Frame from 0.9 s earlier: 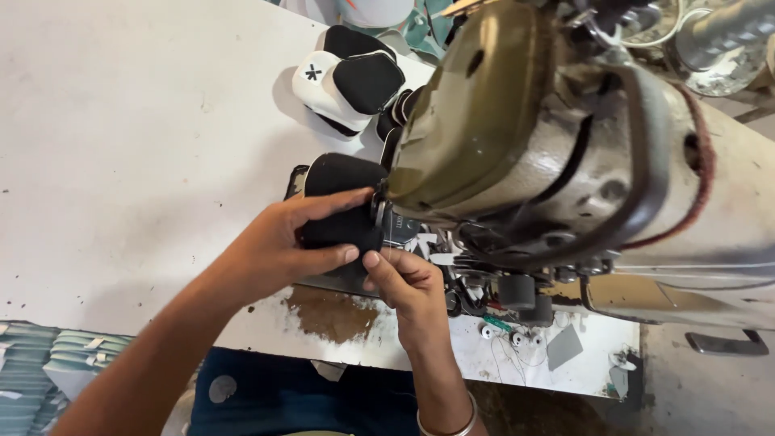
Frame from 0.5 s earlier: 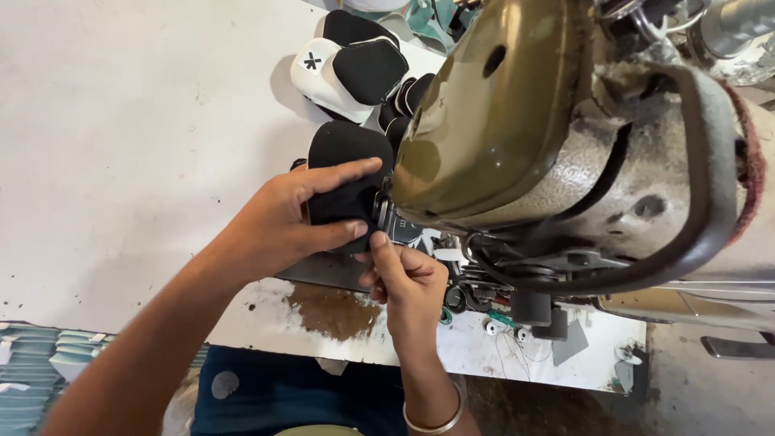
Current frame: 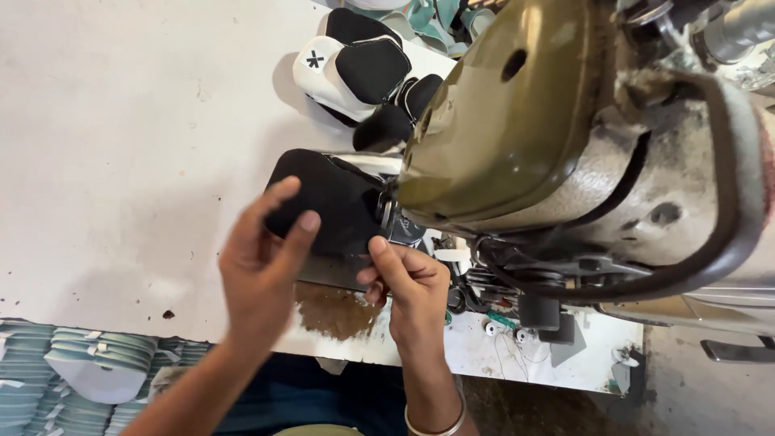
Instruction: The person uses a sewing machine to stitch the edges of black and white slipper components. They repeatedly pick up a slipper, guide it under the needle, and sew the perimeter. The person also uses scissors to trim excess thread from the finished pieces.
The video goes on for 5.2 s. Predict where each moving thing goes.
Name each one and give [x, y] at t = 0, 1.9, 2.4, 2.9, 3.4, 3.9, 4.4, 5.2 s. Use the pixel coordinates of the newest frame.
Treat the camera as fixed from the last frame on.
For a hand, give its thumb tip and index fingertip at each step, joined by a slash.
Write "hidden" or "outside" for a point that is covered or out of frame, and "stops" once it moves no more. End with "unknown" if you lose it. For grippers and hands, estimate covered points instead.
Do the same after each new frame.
black slipper piece with white backing: [329, 201] [350, 167] [343, 170] [258, 157] [300, 283] [278, 288] [265, 274] [280, 191]
green thread snips: hidden [415, 312] [415, 312] [415, 312] [434, 322] [368, 315] [358, 296] [341, 298]
left hand: [309, 227]/[295, 187] [355, 212]/[363, 167] [349, 214]/[364, 177] [261, 192]/[264, 165] [295, 301]/[286, 278] [265, 307]/[264, 297] [244, 306]/[241, 274] [265, 226]/[259, 200]

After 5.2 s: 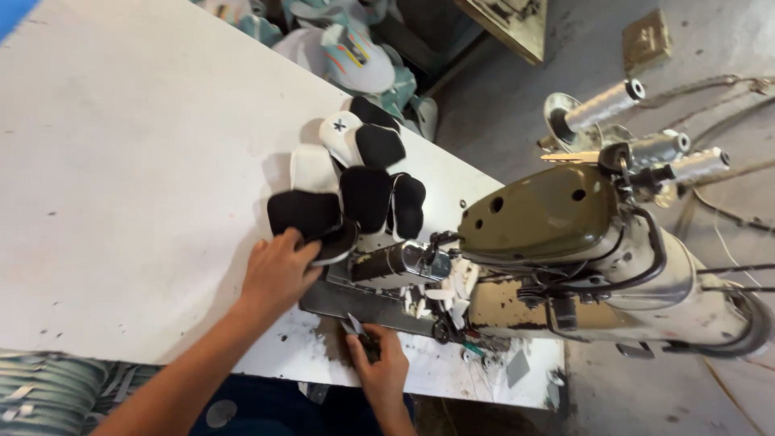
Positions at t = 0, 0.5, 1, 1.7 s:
black slipper piece with white backing: [334, 242] [345, 187] [356, 209] hidden
black-handled scissors: [442, 328] [442, 328] [449, 334] [425, 392]
left hand: [318, 270]/[317, 248] [330, 210]/[328, 186] [292, 280]/[280, 255] [368, 361]/[372, 345]
right hand: [351, 337]/[368, 327] [347, 338]/[367, 321] [458, 344]/[470, 333] [439, 421]/[436, 408]

